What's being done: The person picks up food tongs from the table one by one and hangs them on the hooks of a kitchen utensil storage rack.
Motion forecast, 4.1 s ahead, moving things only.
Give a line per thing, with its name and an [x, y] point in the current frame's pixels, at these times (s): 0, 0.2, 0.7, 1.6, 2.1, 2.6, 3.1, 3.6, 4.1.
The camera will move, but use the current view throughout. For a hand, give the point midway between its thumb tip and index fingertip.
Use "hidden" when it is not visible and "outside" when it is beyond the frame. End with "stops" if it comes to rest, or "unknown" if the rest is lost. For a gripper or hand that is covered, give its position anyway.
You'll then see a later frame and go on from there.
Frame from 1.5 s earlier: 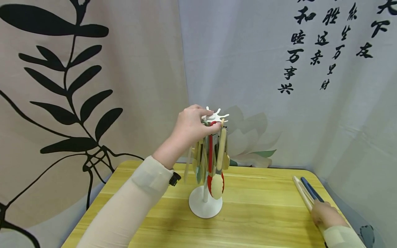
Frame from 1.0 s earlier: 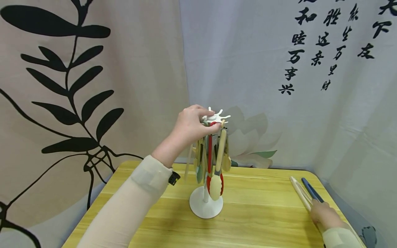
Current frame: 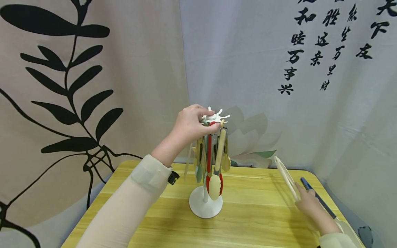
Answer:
cream plastic tongs: [291, 185] [284, 176] [270, 164] [259, 153] [251, 148] [246, 145] [243, 144] [241, 144] [238, 144]
right hand: [291, 190] [284, 184] [271, 174] [257, 165] [249, 162] [245, 159] [242, 158] stops

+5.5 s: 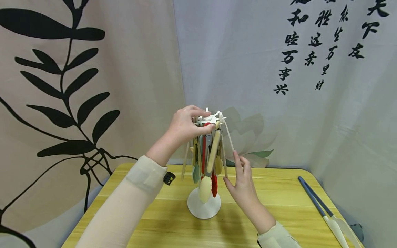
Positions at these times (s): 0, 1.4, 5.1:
right hand: [225, 165] [238, 178] unknown

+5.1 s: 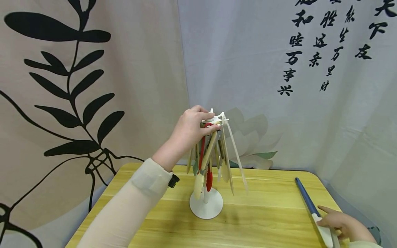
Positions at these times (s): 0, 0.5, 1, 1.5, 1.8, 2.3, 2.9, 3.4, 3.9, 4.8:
blue tongs with white tips: hidden [296, 200] [287, 184] [275, 178] [271, 173] [260, 163] [250, 151] [246, 143] [242, 137] [234, 131]

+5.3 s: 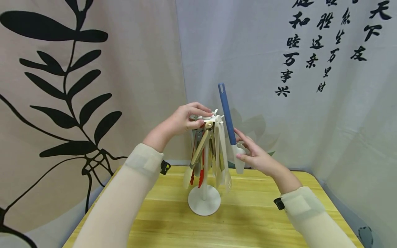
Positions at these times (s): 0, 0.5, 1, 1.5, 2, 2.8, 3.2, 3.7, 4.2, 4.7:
blue tongs with white tips: [230, 130] [226, 131] [225, 132] [225, 136] [226, 139] [226, 145] stops
left hand: [206, 119] [205, 119] [205, 119] [205, 119] [205, 119] [205, 119] [205, 119] [204, 119] [204, 118] [202, 111]
right hand: [231, 141] [228, 142] [226, 142] [226, 146] [226, 149] [226, 155] [227, 157] [227, 158] [226, 161] [230, 167]

